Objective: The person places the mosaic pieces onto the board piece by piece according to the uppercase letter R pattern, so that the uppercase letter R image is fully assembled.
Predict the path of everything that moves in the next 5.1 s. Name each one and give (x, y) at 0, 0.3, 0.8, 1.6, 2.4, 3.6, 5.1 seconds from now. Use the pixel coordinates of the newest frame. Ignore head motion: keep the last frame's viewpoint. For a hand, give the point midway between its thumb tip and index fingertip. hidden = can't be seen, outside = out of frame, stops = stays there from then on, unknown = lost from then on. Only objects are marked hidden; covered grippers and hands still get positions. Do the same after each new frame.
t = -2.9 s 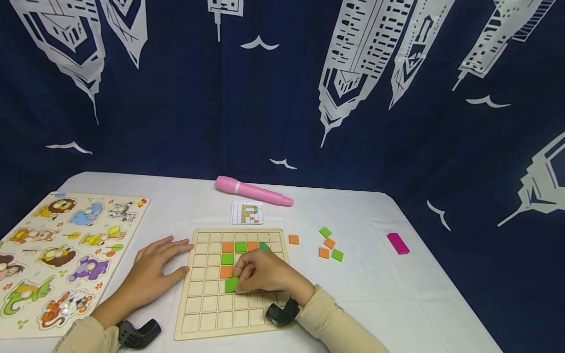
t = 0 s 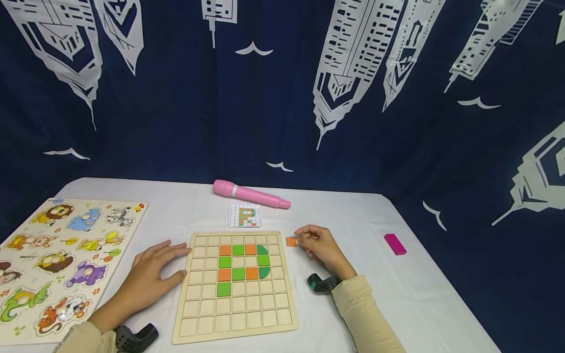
orange square mosaic tile: (291, 241) (291, 241) (290, 242) (278, 250) (253, 275) (238, 288) (238, 288)
right hand: (303, 239) (301, 242) (300, 243) (289, 253) (265, 277) (249, 291) (321, 251)

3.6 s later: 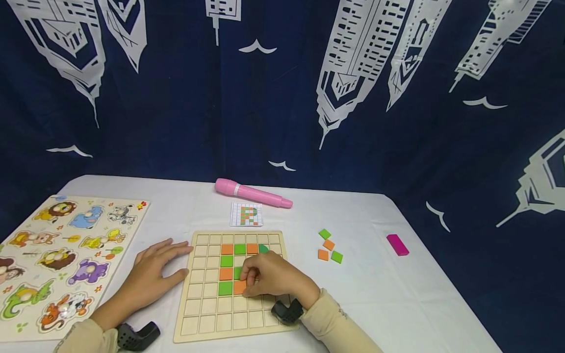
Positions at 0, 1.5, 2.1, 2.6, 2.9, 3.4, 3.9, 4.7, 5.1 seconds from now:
orange square mosaic tile: (323, 255) hidden (322, 254) (323, 255) (316, 253) (294, 255) (266, 271) (241, 297) (230, 302)
right hand: (251, 290) (323, 251) (330, 254) (332, 258) (325, 256) (304, 260) (278, 274) (252, 299) (240, 304)

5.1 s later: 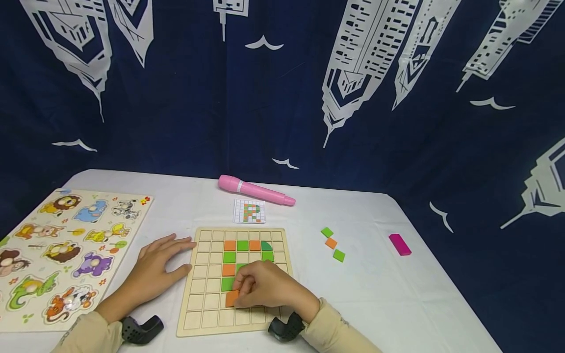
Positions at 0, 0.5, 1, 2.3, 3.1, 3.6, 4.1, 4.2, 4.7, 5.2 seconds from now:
green square mosaic tile: (339, 256) (339, 256) (339, 256) (339, 256) (339, 256) (340, 255) (338, 255) (337, 254) (322, 253) (300, 264)
right hand: (242, 300) (238, 302) (241, 297) (340, 239) (353, 246) (350, 257) (348, 259) (347, 258) (334, 257) (311, 268)

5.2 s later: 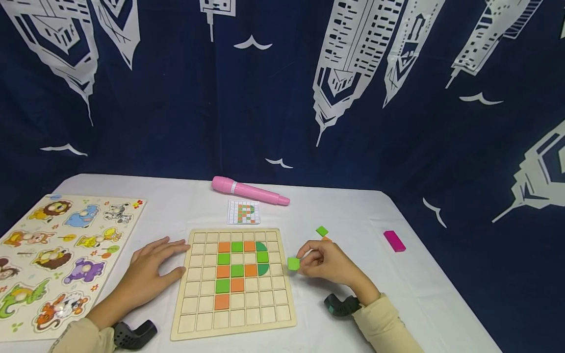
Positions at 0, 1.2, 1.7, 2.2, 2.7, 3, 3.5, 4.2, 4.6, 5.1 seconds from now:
green square mosaic tile: (294, 264) (242, 309) (225, 319) stops
right hand: (306, 267) (254, 310) (239, 319) (233, 320) (235, 320) (249, 301) (288, 260) (338, 235) (340, 238) (336, 244)

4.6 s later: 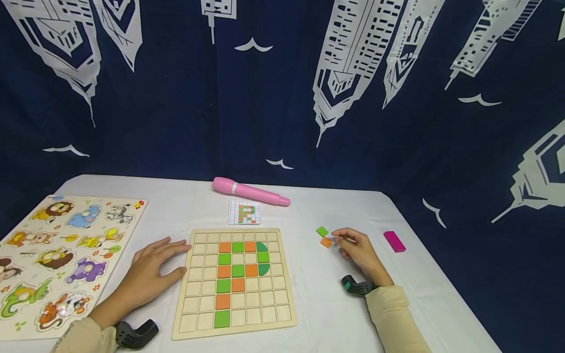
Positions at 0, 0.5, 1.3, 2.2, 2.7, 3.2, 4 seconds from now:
orange square mosaic tile: (327, 242) (326, 244) (321, 248) (292, 278) (277, 308) (270, 313) (269, 315)
right hand: (340, 238) (336, 244) (331, 252) (304, 281) (287, 309) (282, 315) (280, 314)

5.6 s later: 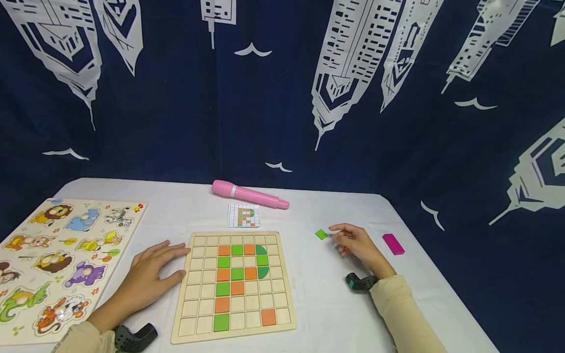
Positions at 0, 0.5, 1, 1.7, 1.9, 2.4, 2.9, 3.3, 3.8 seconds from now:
green square mosaic tile: (321, 234) (321, 234) (321, 235) (308, 248) (301, 256) (286, 277) (270, 293) (259, 298) hidden
right hand: (338, 234) (330, 233) (331, 238) (320, 250) (312, 259) (297, 280) (281, 295) (270, 301) unknown

